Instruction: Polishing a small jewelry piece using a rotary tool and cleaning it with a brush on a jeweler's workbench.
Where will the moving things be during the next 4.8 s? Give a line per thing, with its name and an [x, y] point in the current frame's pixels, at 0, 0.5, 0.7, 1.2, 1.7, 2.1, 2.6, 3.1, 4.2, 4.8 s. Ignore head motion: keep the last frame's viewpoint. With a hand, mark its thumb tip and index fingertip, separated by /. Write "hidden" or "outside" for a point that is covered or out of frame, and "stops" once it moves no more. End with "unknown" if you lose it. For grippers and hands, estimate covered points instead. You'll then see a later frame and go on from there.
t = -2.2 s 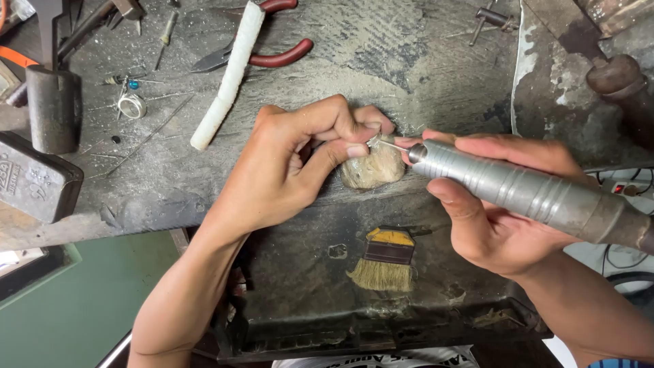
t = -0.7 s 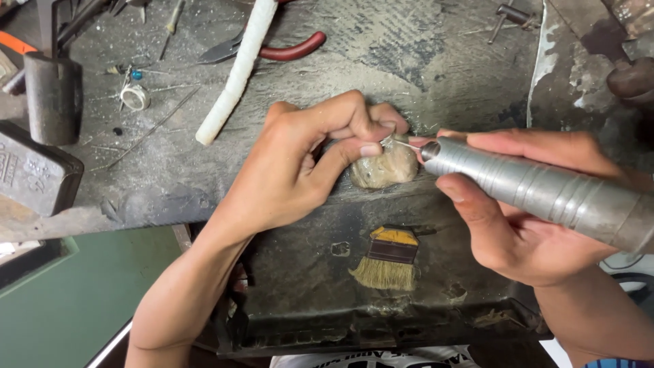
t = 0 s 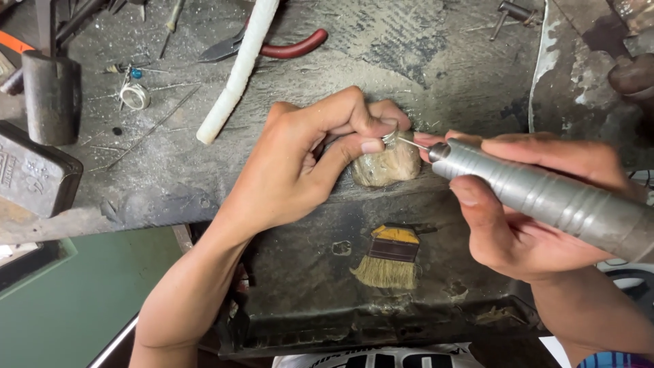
silver rotary tool handpiece: [542, 196] [536, 195] [535, 198] [535, 198] [554, 188] [568, 149] outside [559, 173] [540, 204] [534, 183]
silver ring: [389, 138] [387, 140] [387, 142] [387, 142] [388, 135] [390, 136] [385, 138] [383, 126] [391, 134] [389, 136]
left hand: [382, 137]/[365, 149] [379, 136]/[358, 146] [378, 135]/[355, 146] [380, 137]/[354, 149] [383, 136]/[366, 143] [382, 137]/[374, 142] [376, 140]/[358, 146] [375, 130]/[389, 115] [385, 135]/[369, 145] [380, 133]/[367, 139]
right hand: [461, 174]/[516, 146] [442, 165]/[497, 139] [443, 163]/[492, 140] [439, 164]/[489, 138] [472, 174]/[518, 138] [514, 155]/[552, 109] [325, 20]/outside [510, 174]/[542, 130] [465, 190]/[502, 151] [452, 165]/[487, 130]

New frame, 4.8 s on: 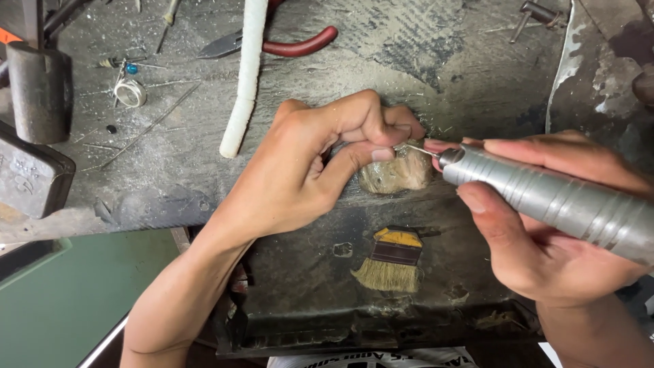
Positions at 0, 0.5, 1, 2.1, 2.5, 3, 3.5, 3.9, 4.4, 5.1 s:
silver rotary tool handpiece: [552, 200] [545, 203] [551, 209] [549, 210] [544, 211] [554, 209] [564, 209] [593, 176] [583, 173] [594, 165]
silver ring: [401, 147] [400, 147] [404, 148] [405, 147] [400, 149] [399, 150] [396, 138] [392, 125] [390, 124] [396, 129]
left hand: [391, 143]/[377, 150] [392, 144]/[378, 151] [398, 145]/[376, 154] [402, 145]/[382, 156] [394, 152]/[381, 156] [390, 150]/[376, 158] [389, 140]/[411, 135] [388, 132]/[397, 105] [387, 121]/[390, 105] [394, 149]/[400, 114]
right hand: [464, 177]/[503, 142] [461, 176]/[499, 143] [457, 185]/[491, 146] [460, 189]/[500, 153] [452, 180]/[488, 146] [469, 186]/[506, 147] [479, 185]/[511, 146] [535, 171]/[570, 127] [524, 170]/[550, 129] [550, 168]/[564, 129]

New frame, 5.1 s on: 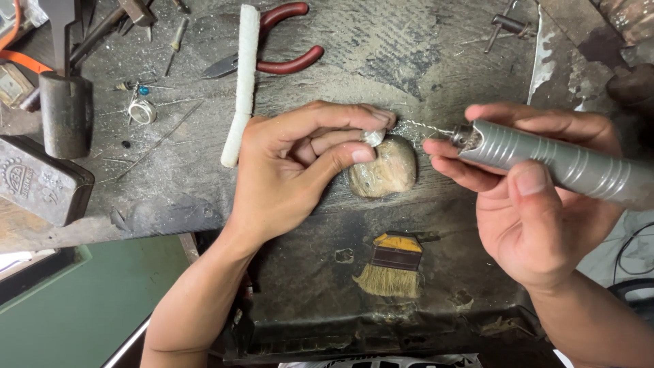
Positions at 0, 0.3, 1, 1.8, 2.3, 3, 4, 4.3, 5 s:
silver rotary tool handpiece: [560, 164] [559, 161] [560, 163] [541, 192] [534, 193] [531, 194] [530, 203] [531, 204] [526, 204]
silver ring: [374, 136] [371, 136] [375, 144] [379, 145] stops
left hand: [374, 154]/[377, 122] [374, 154]/[372, 118] [378, 159]/[378, 121] [369, 154]/[382, 141] [372, 152]/[372, 151] [369, 149]/[364, 157] stops
right hand: [519, 167]/[532, 130] [518, 165]/[532, 127] [522, 167]/[546, 131] [487, 188]/[523, 155] [478, 189]/[523, 158] [477, 188]/[520, 158] [453, 189]/[505, 154] [452, 193]/[505, 153] [448, 191]/[499, 152]

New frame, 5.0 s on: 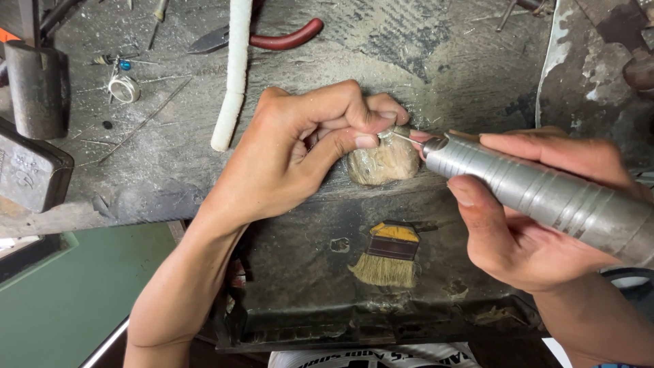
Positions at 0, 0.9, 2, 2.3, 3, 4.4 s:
silver rotary tool handpiece: [538, 193] [532, 181] [538, 190] [534, 195] [537, 205] [549, 186]
right hand: [455, 179]/[510, 138] [452, 163]/[500, 122] [461, 177]/[510, 139] [447, 184]/[502, 138] [443, 192]/[485, 141] [484, 185]/[523, 133]

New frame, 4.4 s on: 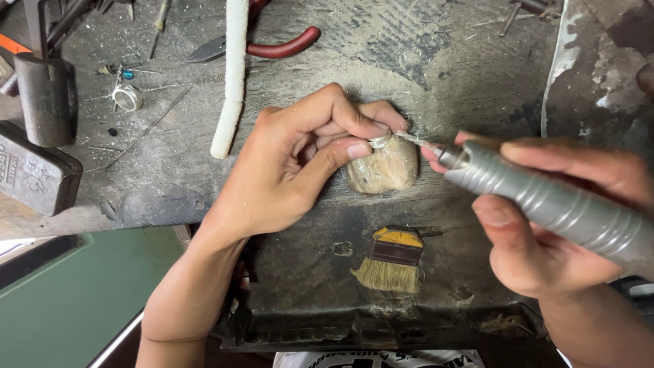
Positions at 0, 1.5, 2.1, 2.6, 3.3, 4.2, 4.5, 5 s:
silver rotary tool handpiece: [550, 202] [561, 159] [376, 19] [606, 75] [572, 194] [534, 223] [547, 208] [542, 209]
silver ring: [380, 140] [357, 151] [354, 150] [357, 146] [373, 142] stops
left hand: [369, 144]/[369, 144] [350, 160]/[349, 155] [361, 163]/[366, 138] [362, 173]/[366, 142] [365, 153]/[362, 155] [366, 146]/[348, 162] [366, 148]/[354, 157] [366, 144]/[351, 157]
right hand: [482, 198]/[524, 146] [482, 135]/[516, 99] [279, 35]/outside [571, 81]/[556, 30] [490, 183]/[535, 150] [429, 193]/[483, 160] [435, 182]/[541, 149] [427, 184]/[473, 147]

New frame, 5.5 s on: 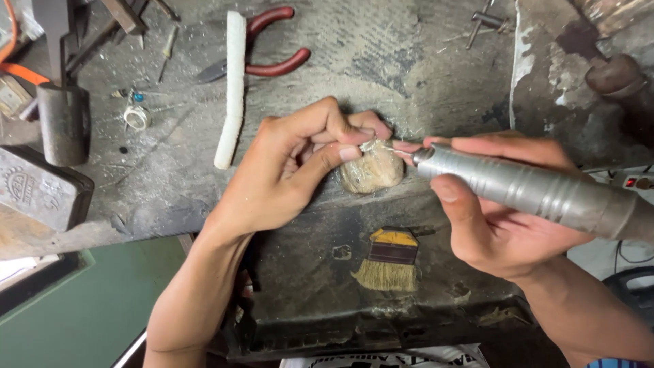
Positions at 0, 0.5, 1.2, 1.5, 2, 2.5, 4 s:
silver rotary tool handpiece: [531, 190] [510, 201] [507, 193] [515, 193] [523, 191] [528, 186] [539, 108]
silver ring: [368, 146] [367, 147] [366, 148] [368, 147] [367, 144] [364, 140] [338, 120]
left hand: [359, 149]/[351, 157] [362, 145]/[344, 159] [363, 147]/[347, 156] [363, 148]/[344, 158] [358, 145]/[358, 146] [353, 146]/[359, 129] [322, 114]/[337, 103]
right hand: [432, 175]/[472, 139] [415, 188]/[442, 147] [409, 177]/[441, 141] [409, 184]/[441, 146] [426, 185]/[456, 147] [436, 185]/[458, 144] [503, 159]/[471, 99]

